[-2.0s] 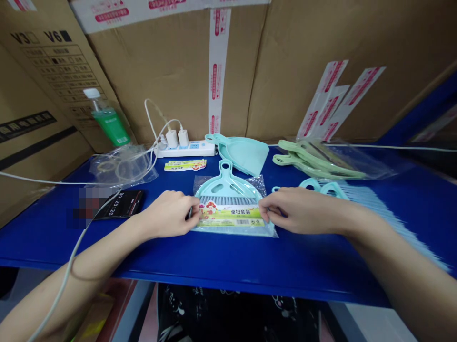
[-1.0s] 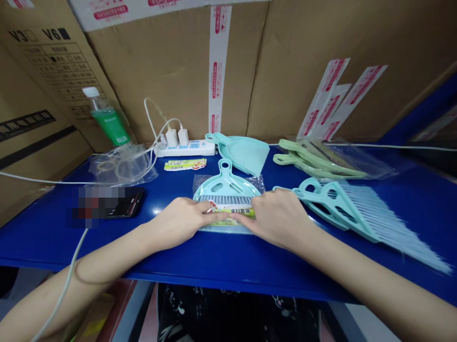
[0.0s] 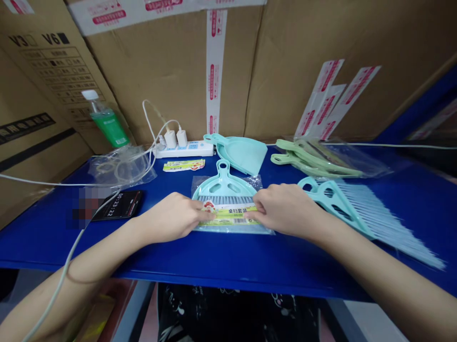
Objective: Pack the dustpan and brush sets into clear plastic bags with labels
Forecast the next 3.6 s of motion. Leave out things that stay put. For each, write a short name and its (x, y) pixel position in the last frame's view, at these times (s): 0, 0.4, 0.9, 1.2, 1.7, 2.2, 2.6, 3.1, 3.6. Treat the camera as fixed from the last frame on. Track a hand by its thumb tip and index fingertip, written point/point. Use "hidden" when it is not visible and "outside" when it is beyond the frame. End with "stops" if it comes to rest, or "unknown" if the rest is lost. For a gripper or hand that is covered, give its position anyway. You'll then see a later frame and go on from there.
right hand: (250, 211)/(268, 216) (256, 212)/(274, 214) (264, 212)/(276, 216) (269, 213)/(278, 218) (269, 212)/(281, 218) (254, 206)/(282, 212) (255, 190)/(264, 197) (254, 197)/(245, 188) (242, 185)/(237, 183)

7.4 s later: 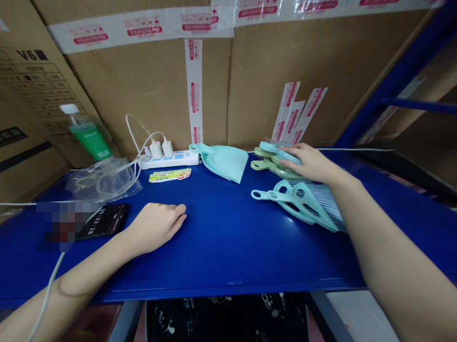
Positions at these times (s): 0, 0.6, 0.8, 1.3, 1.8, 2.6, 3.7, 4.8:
bagged light blue dustpan and brush set: (287, 155) (283, 155) (305, 159) (308, 162) (308, 162) (305, 163) (297, 160) (297, 160)
left hand: (184, 215)/(175, 226) (183, 216)/(175, 225) (183, 217)/(174, 226) (182, 217)/(175, 226) (182, 218)/(174, 226) (182, 218)/(174, 225) (196, 215)/(195, 219) (217, 177)/(222, 176)
right hand: (276, 160)/(272, 152) (270, 163)/(267, 143) (269, 166)/(264, 149) (266, 166)/(257, 153) (264, 166)/(260, 160) (261, 166)/(253, 159) (257, 175)/(247, 165) (269, 198)/(263, 191)

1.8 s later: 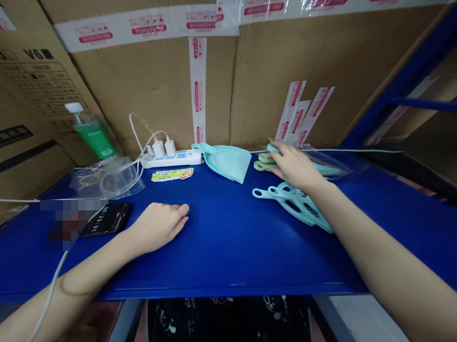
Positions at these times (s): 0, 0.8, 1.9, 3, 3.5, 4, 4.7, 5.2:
bagged light blue dustpan and brush set: (313, 162) (310, 163) (302, 161) stops
light blue dustpan: (229, 161) (229, 161) (229, 161) (229, 160) (230, 160) (229, 164) (219, 188) (204, 199)
light blue hand brush: (306, 199) (306, 199) (306, 199) (330, 208) (329, 208) (326, 206) (331, 198) (301, 194)
left hand: (184, 217)/(176, 226) (184, 217)/(177, 224) (199, 214)/(197, 218) (220, 177)/(225, 176) (226, 175)/(228, 177) (229, 182)/(229, 186) (205, 212)/(207, 219) (198, 225)/(197, 234)
right hand: (268, 166)/(264, 160) (264, 166)/(257, 159) (261, 176)/(251, 165) (273, 198)/(266, 192) (276, 196)/(265, 191) (274, 196)/(260, 190) (273, 193)/(259, 190) (245, 193)/(236, 185)

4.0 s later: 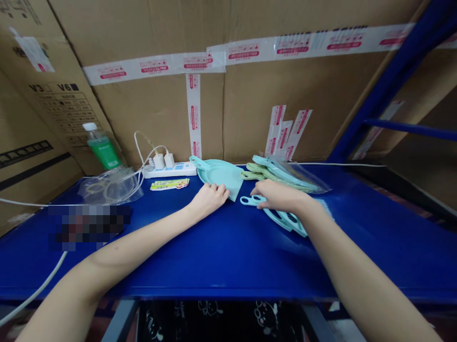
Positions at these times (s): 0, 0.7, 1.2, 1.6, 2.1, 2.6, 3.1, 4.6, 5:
light blue dustpan: (221, 176) (209, 197) (195, 206) (190, 214) (194, 212) (195, 212) (206, 227) (217, 240) (219, 240)
light blue hand brush: (288, 213) (292, 206) (274, 203) (260, 206) (262, 209) (261, 215) (231, 219) (213, 229) (213, 230)
left hand: (219, 192)/(220, 196) (195, 218)/(197, 225) (188, 230)/(187, 239) (185, 243)/(184, 248) (187, 235)/(188, 240) (187, 234)/(192, 239) (192, 238)/(204, 233) (181, 215)/(187, 216) (177, 214)/(187, 215)
right hand: (259, 206)/(248, 200) (258, 204)/(247, 200) (233, 203)/(226, 195) (222, 204)/(214, 197) (226, 209)/(216, 200) (232, 205)/(225, 202) (204, 215)/(195, 209) (205, 234)/(192, 211) (223, 264)/(198, 216)

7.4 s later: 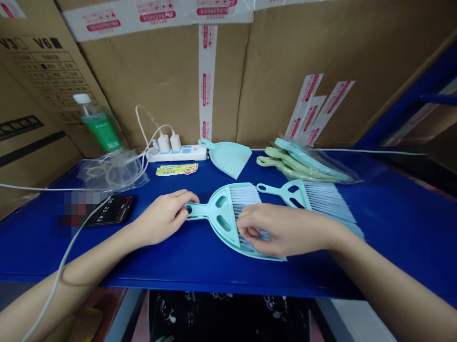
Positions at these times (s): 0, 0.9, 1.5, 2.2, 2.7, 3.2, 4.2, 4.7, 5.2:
right hand: (254, 240)/(262, 246) (252, 238)/(251, 249) (251, 249)/(256, 256) (254, 233)/(261, 242) (252, 239)/(261, 241) (260, 248)/(261, 252) (246, 253)/(260, 243) (256, 246)/(260, 244) (264, 251)/(249, 235)

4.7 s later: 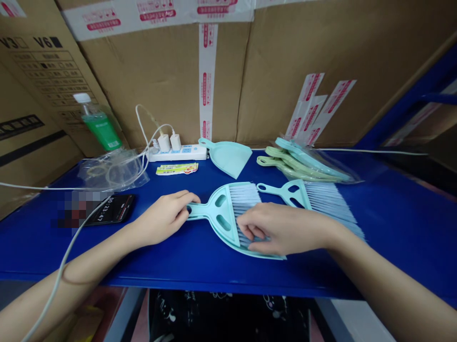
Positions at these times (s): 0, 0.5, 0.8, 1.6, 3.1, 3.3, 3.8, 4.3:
left hand: (185, 207)/(200, 208) (186, 207)/(201, 209) (190, 208)/(202, 210) (202, 207)/(209, 207) (202, 207)/(207, 216) stops
right hand: (256, 246)/(260, 244) (264, 251)/(249, 235) (254, 256)/(222, 203) (252, 267)/(217, 208) (231, 253)/(210, 206) (232, 254)/(210, 206) (229, 254)/(210, 206) (228, 251)/(210, 205)

